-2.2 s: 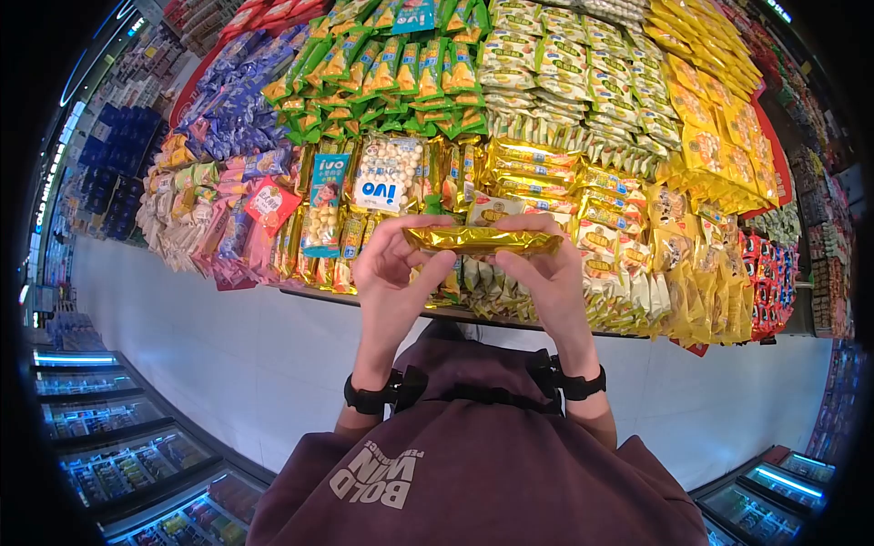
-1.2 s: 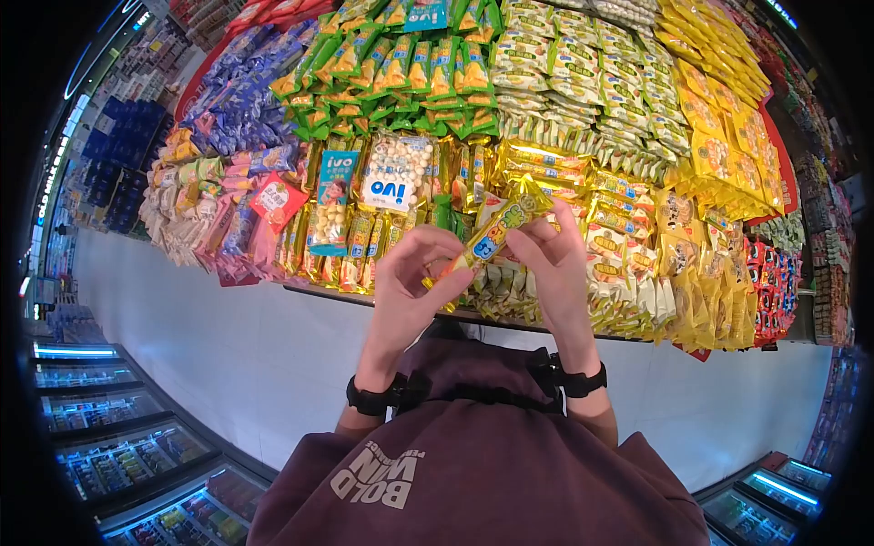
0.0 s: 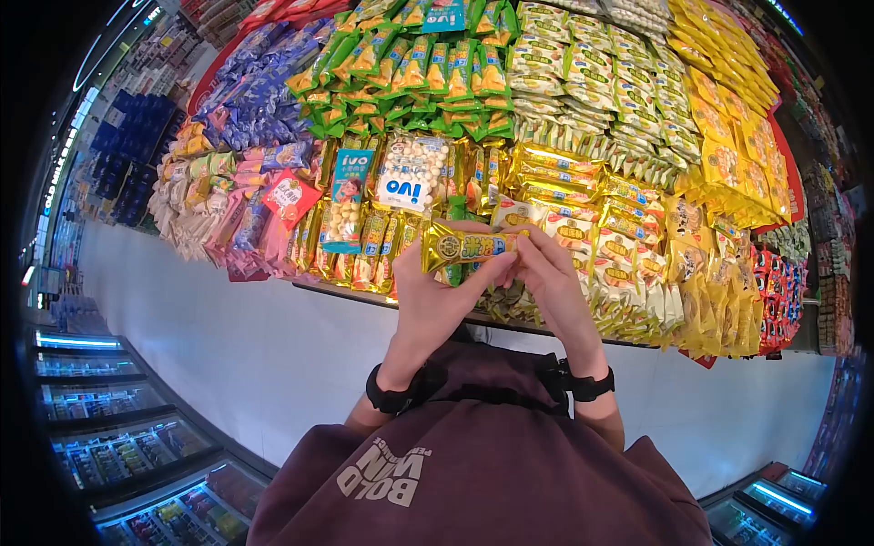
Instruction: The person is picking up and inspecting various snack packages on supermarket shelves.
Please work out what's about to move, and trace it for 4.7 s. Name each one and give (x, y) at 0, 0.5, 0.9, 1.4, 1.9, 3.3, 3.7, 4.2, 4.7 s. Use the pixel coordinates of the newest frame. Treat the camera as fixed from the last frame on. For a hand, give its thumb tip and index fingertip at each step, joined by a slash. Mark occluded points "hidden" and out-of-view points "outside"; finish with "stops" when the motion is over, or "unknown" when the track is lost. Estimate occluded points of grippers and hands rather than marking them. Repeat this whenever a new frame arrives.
gold-wrapped snack bar: (474, 246) (484, 238) (495, 241) (481, 255) (410, 257) (496, 277) (646, 219) (641, 204) (654, 194)
left hand: (501, 258)/(486, 230) (409, 217)/(447, 201) (423, 220)/(451, 199) (461, 271)/(454, 241) (393, 265)/(383, 241) (490, 294)/(486, 256) (613, 242)/(614, 205) (644, 260)/(644, 226) (644, 241)/(652, 209)
right hand: (522, 235)/(501, 236) (546, 223)/(525, 215) (561, 224)/(540, 231) (509, 272)/(518, 239) (440, 261)/(447, 240) (518, 292)/(518, 268) (667, 238)/(669, 222) (654, 226)/(655, 211) (671, 232)/(674, 210)

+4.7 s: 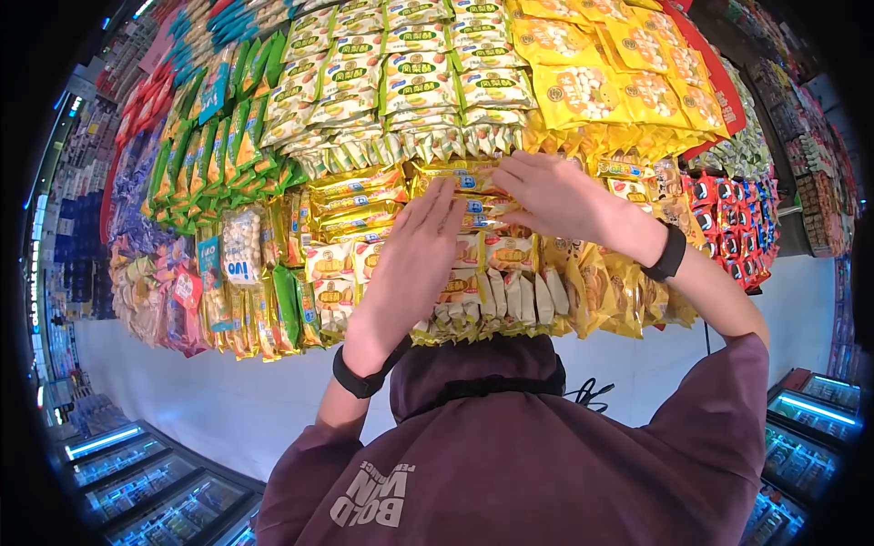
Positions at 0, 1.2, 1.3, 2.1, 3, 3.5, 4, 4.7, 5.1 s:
left hand: (463, 243)/(462, 201) (426, 239)/(450, 185) (426, 239)/(449, 185) (392, 228)/(409, 197) (421, 206)/(428, 181) (458, 234)/(443, 184) (468, 234)/(452, 180) unknown
right hand: (509, 215)/(505, 186) (512, 214)/(504, 184) (508, 215)/(493, 181) (529, 200)/(530, 193) (523, 193)/(528, 190) (498, 205)/(491, 179) (503, 161)/(514, 160) (522, 159)/(529, 158) (528, 164)/(531, 160)

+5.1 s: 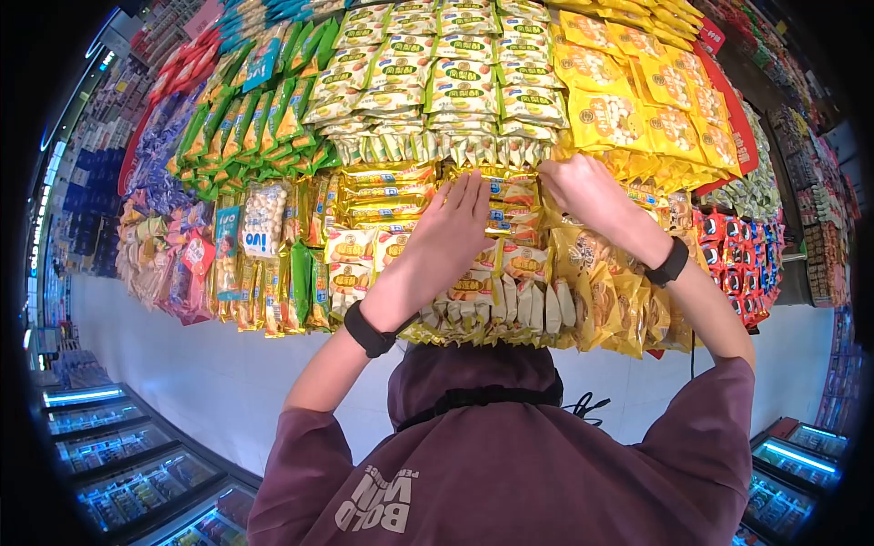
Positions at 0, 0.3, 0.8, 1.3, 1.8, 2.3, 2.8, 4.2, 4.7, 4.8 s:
gold-wrapped snack bar: (497, 186) (489, 186) (470, 187) (448, 189) (424, 191) stops
clear and white ivo bag of mini biscuit balls: (264, 221) (264, 221) (264, 221) (264, 221) (263, 217) (237, 197) (226, 238) (234, 250) (227, 256) (224, 258)
left hand: (491, 238)/(485, 183) (487, 262)/(481, 203) (347, 304)/(342, 267) (238, 312)/(232, 291) (221, 302)/(215, 285) (248, 334)/(237, 296) (216, 286)/(205, 260) (203, 281)/(196, 248) (197, 276)/(200, 252) (197, 275)/(202, 253)
right hand: (553, 180)/(557, 177) (517, 208)/(519, 180) (410, 204)/(420, 191) (256, 251)/(248, 228) (256, 247)/(243, 213) (230, 201)/(213, 190) (197, 219)/(211, 218) (212, 269)/(223, 237) (206, 279)/(217, 250) (200, 281)/(210, 251)

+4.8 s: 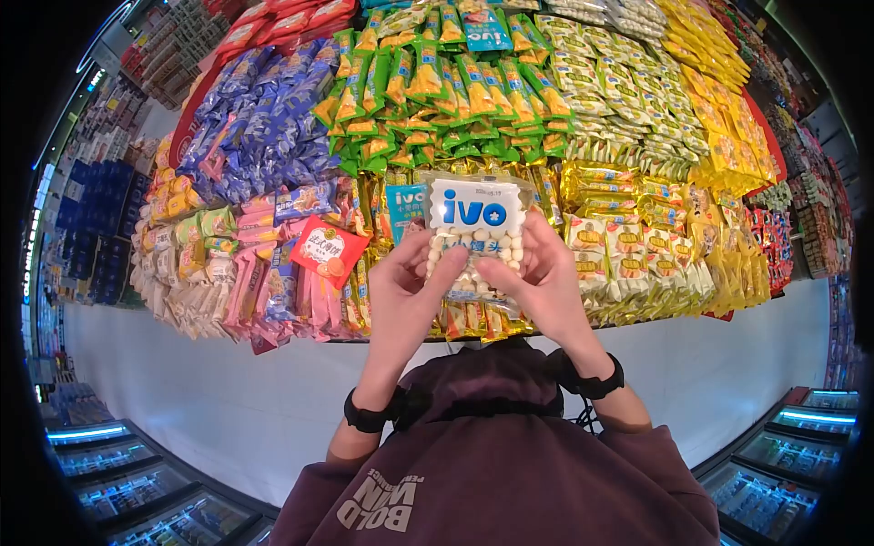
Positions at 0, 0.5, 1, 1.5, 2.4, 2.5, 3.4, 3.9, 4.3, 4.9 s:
clear and white ivo bag of mini biscuit balls: (475, 238) (464, 237) (509, 245) (492, 253) (491, 257) (482, 260) (502, 261) (489, 246) (573, 234) (655, 257)
left hand: (462, 256)/(454, 227) (456, 253)/(447, 228) (461, 245)/(455, 216) (503, 274)/(490, 242) (482, 267)/(464, 227) (481, 265)/(462, 227) (497, 285)/(478, 245) (499, 263)/(472, 226) (576, 263)/(578, 247) (675, 270)/(663, 237)
right hand: (481, 263)/(491, 222) (527, 240)/(532, 200) (530, 262)/(531, 227) (509, 269)/(528, 208) (505, 282)/(520, 237) (501, 297)/(512, 254) (507, 291)/(515, 242) (523, 269)/(545, 215) (591, 266)/(590, 223) (685, 280)/(686, 228)

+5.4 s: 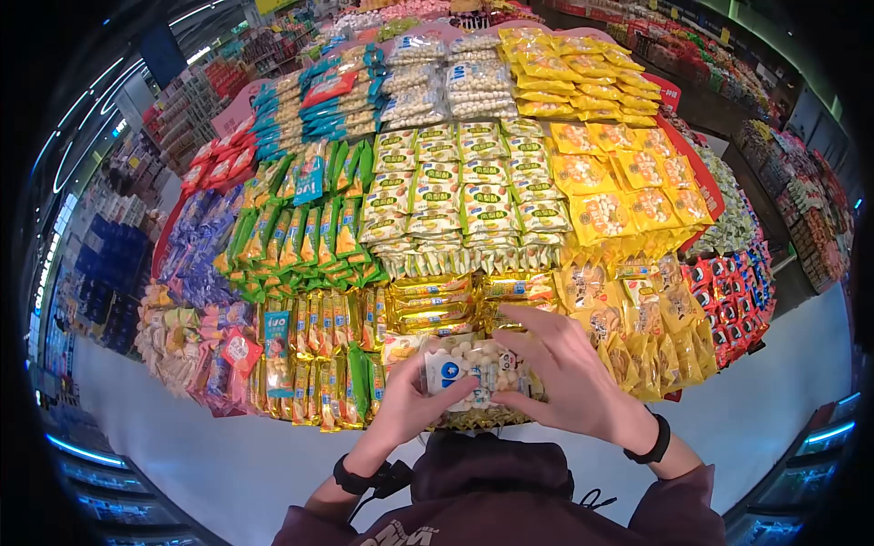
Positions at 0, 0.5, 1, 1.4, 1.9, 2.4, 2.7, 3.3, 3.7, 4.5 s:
clear and white ivo bag of mini biscuit balls: (472, 373) (454, 326) (398, 186) (407, 92) (411, 92) (414, 91) (411, 89) (411, 85) (405, 89) (405, 89)
left hand: (471, 381)/(464, 358) (444, 322)/(446, 314) (375, 179)/(381, 176) (373, 116)/(357, 92) (400, 106)/(399, 81) (397, 103)/(399, 77) (391, 100)/(399, 77) (374, 106)/(394, 78) (335, 132)/(351, 105) (264, 271)/(271, 249)
right hand: (503, 399)/(498, 333) (484, 350)/(454, 281) (410, 197)/(385, 148) (418, 94)/(405, 65) (406, 100)/(407, 77) (414, 94)/(409, 77) (419, 93)/(407, 79) (417, 83)/(412, 64) (470, 88)/(460, 72) (412, 165)/(406, 145)

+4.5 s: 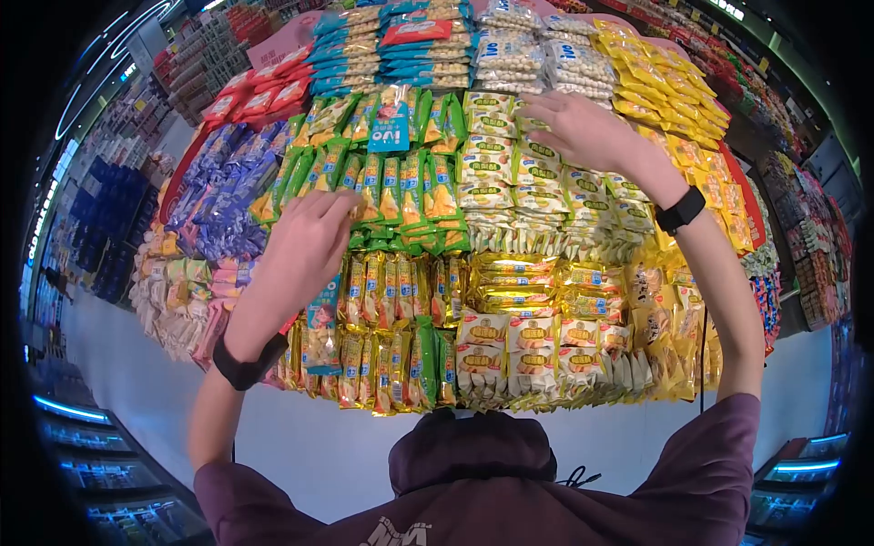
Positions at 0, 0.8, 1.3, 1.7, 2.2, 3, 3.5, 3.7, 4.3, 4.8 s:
teal ivo snack packet: (391, 120) (391, 120) (386, 91) (392, 118) stops
red French cookie packet: (417, 31) (417, 31) (417, 31) (417, 31) (410, 33) (364, 62) (369, 336) (366, 337) (380, 355) (377, 366)
left hand: (344, 226)/(358, 200) (322, 386)/(318, 367) (317, 377)/(316, 360) (329, 378)/(330, 360) (312, 374)/(312, 358) (293, 360)/(300, 344) (346, 347)/(361, 338) (337, 349)/(352, 340) (328, 338)/(331, 333) (323, 343)/(323, 346)
right hand: (536, 136)/(529, 113) (391, 152)/(383, 119) (404, 96)/(397, 85) (399, 137)/(407, 123) (414, 47)/(410, 15) (364, 77)/(355, 58) (383, 383)/(361, 360) (408, 373)/(414, 344) (417, 337)/(413, 346) (415, 347)/(413, 353)

